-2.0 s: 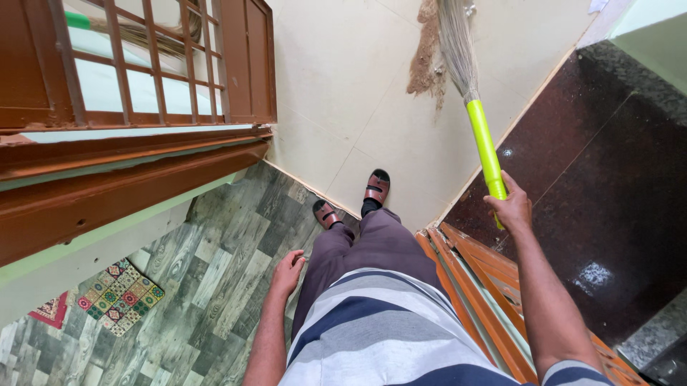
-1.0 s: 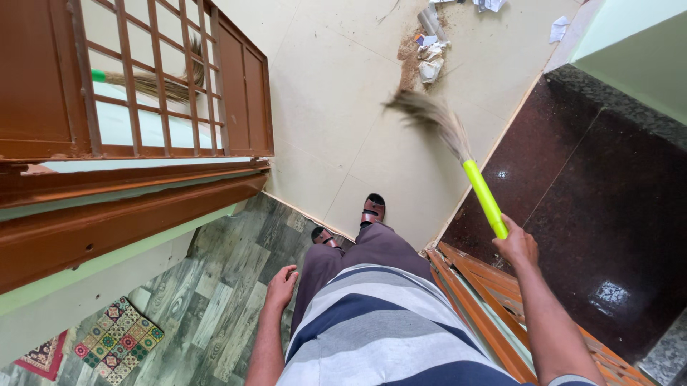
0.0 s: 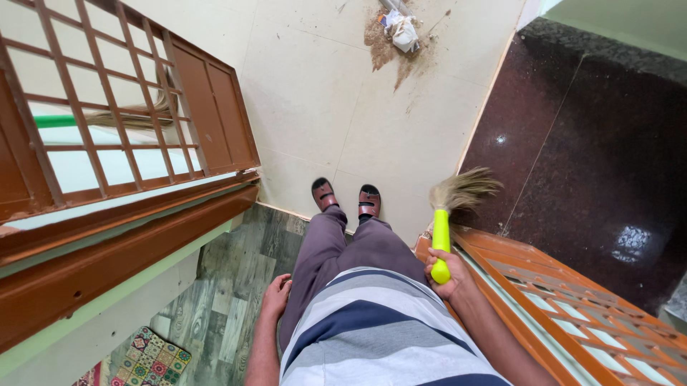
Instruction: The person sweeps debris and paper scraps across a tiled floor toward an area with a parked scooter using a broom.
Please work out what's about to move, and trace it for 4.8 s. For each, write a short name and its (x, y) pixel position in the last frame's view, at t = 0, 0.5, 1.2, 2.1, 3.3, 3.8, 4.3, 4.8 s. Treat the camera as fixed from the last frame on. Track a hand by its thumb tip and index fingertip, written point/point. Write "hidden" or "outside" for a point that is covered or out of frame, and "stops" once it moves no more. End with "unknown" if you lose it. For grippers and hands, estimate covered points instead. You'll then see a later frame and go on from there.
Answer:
grass broom with neon yellow handle: (441, 214) (387, 111) (416, 178) (373, 158) (278, 99) outside (299, 53) outside
left hand: (291, 279)/(289, 271) (274, 236)/(272, 229) (244, 183)/(246, 179) (237, 181)/(238, 178) (245, 170)/(247, 167) (263, 167)/(262, 165) (265, 148)/(263, 147) (272, 170)/(271, 169)
right hand: (429, 248)/(430, 246) (368, 175)/(378, 164) (387, 195)/(394, 195) (372, 183)/(372, 186) (337, 136)/(324, 111) (402, 53)/(401, 20) (359, 80)/(346, 60) (354, 23)/outside

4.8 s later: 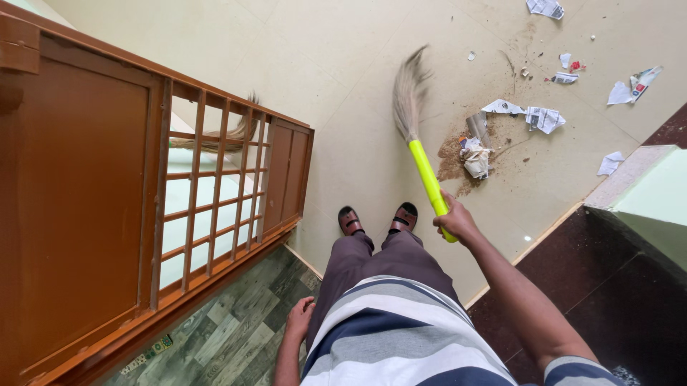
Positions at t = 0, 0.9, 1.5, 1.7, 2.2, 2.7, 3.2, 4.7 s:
grass broom with neon yellow handle: (415, 146) (368, 102) (342, 113) (390, 82) (424, 38) outside (480, 9) (475, 55)
crumpled off-white wad: (477, 161) (477, 161) (477, 161) (477, 161) (477, 161) (477, 161) (477, 161) outside
grey cardboard tube: (477, 127) (477, 127) (477, 127) (477, 127) (477, 127) (477, 127) (477, 127) outside
pile of brown dirt: (455, 163) (455, 163) (455, 163) (455, 163) (455, 163) (455, 163) (455, 163) (547, 25)
left hand: (316, 299)/(315, 293) (284, 235)/(285, 232) (276, 198)/(278, 195) (277, 197)/(279, 194) (298, 116)/(298, 115) (301, 52)/(302, 52) outside outside
right hand: (435, 224)/(441, 189) (382, 178)/(396, 147) (376, 168)/(384, 141) (405, 146)/(419, 124) (435, 120)/(450, 97) (461, 71)/(485, 54) (403, 84)/(413, 88) (384, 80)/(410, 92)

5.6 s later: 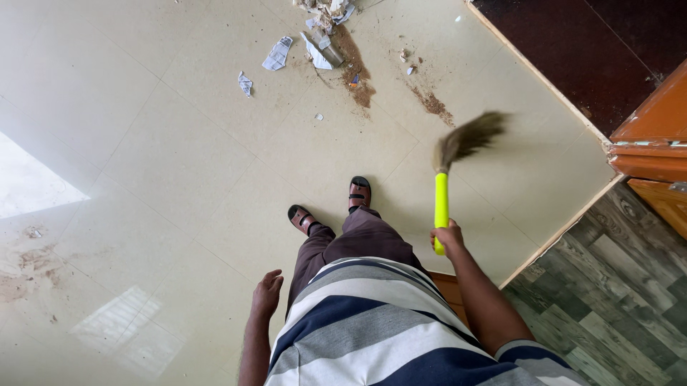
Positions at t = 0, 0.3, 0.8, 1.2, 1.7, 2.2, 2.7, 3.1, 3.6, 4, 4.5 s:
grass broom with neon yellow handle: (441, 177) (402, 128) (385, 98) (430, 185) (361, 203) (368, 235) (307, 216) (339, 257) (304, 247) (336, 291) (256, 234)
left hand: (280, 276)/(279, 271) (281, 268)/(279, 262) (278, 265)/(275, 259) (267, 265)/(266, 259) (218, 261)/(219, 255) (196, 256)/(199, 250) (193, 256)/(197, 250) (184, 284)/(187, 277) (183, 306)/(186, 297) (163, 320)/(166, 313) (132, 284)/(137, 277)
right hand: (431, 233)/(438, 223) (413, 200)/(419, 179) (403, 193)/(414, 160) (422, 263)/(439, 240) (359, 266)/(371, 245) (338, 312)/(360, 295) (300, 285)/(315, 266) (307, 337)/(329, 315) (296, 318)/(315, 295) (304, 357)/(327, 339) (242, 297)/(261, 277)

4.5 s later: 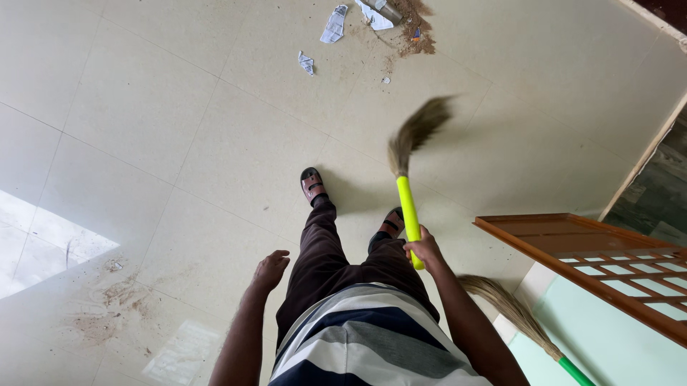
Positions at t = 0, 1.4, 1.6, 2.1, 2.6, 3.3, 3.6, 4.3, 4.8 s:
grass broom with neon yellow handle: (403, 180) (313, 128) (363, 153) (314, 106) (323, 99) (454, 149) (406, 101) (416, 44) (496, 79)
grey cardboard tube: (388, 12) (388, 12) (388, 12) (388, 12) (388, 12) (388, 12) (388, 12) outside outside
lined white paper scrap: (334, 24) (334, 24) (334, 24) outside outside outside outside stops
left hand: (287, 259)/(286, 253) (243, 254)/(244, 249) (246, 258)/(247, 254) (245, 242)/(246, 238) (244, 235)/(245, 231) (256, 225)/(256, 220) (275, 211)/(274, 208) (295, 185)/(291, 182) (302, 184)/(298, 183)
right hand: (408, 247)/(416, 226) (342, 218)/(353, 188) (363, 231)/(378, 208) (336, 175)/(344, 150) (349, 194)/(361, 159) (435, 192)/(445, 186) (404, 164)/(411, 144) (448, 141)/(453, 107) (477, 136)/(486, 123)

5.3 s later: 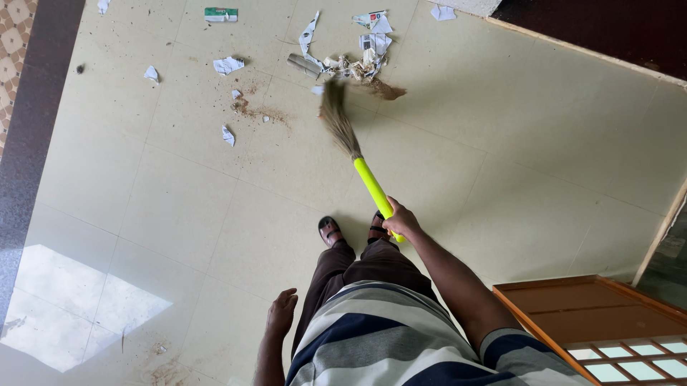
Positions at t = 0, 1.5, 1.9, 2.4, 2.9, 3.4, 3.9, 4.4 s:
grass broom with neon yellow handle: (360, 162) (315, 114) (302, 104) (418, 133) (375, 69) (421, 31) (451, 14) outside
crumpled off-white wad: (352, 68) (352, 68) (204, 18) (256, 43) stops
grey cardboard tube: (304, 64) (304, 64) (223, 42) (278, 64) stops
long torn paper strip: (308, 35) (308, 35) outside (256, 7) (256, 7) hidden hidden hidden
small white paper scrap: (442, 13) (442, 13) (442, 13) (442, 13) (442, 13) (442, 13) (442, 13) outside
pile of brown dirt: (384, 90) (266, 107) stops
left hand: (296, 295)/(295, 289) (253, 241)/(255, 239) (258, 217)/(261, 214) (263, 218)/(266, 216) (279, 185)/(282, 185) (279, 157)/(280, 158) (284, 142)/(285, 145) (282, 139)/(284, 142)
right hand: (388, 227)/(389, 196) (337, 175)/(345, 148) (336, 176)/(341, 145) (405, 189)/(420, 177) (375, 127)/(384, 109) (429, 107)/(449, 86) (443, 64)/(450, 57) (401, 58)/(409, 35)

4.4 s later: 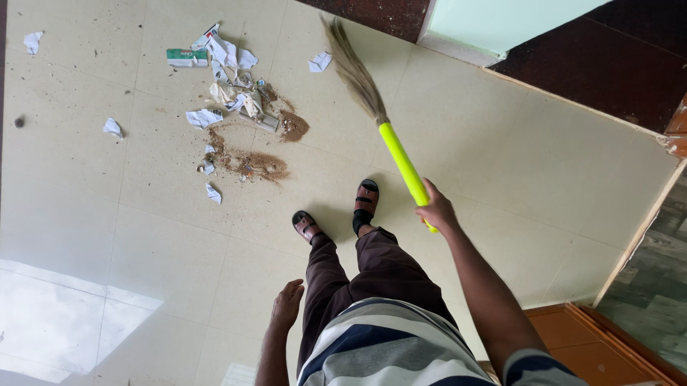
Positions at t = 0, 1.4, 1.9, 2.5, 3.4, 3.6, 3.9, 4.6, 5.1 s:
grass broom with neon yellow handle: (384, 128) (358, 203) (252, 192) (301, 182) (286, 92) (331, 71) (404, 73) (392, 23) (311, 3)
small white paper scrap: (320, 62) (211, 101) hidden hidden hidden hidden hidden hidden hidden
left hand: (301, 287)/(300, 281) (264, 307)/(266, 301) (260, 306)/(262, 300) (254, 301)/(256, 295) (274, 236)/(274, 232) (274, 234)/(273, 231) (284, 230)/(283, 227) (287, 194)/(286, 193) (269, 130)/(270, 131)
right hand: (420, 213)/(426, 180) (372, 279)/(383, 250) (296, 255)/(294, 221) (343, 271)/(352, 232) (341, 159)/(343, 127) (382, 158)/(387, 124) (401, 135)/(406, 122) (412, 114)/(423, 87) (351, 64)/(351, 45)

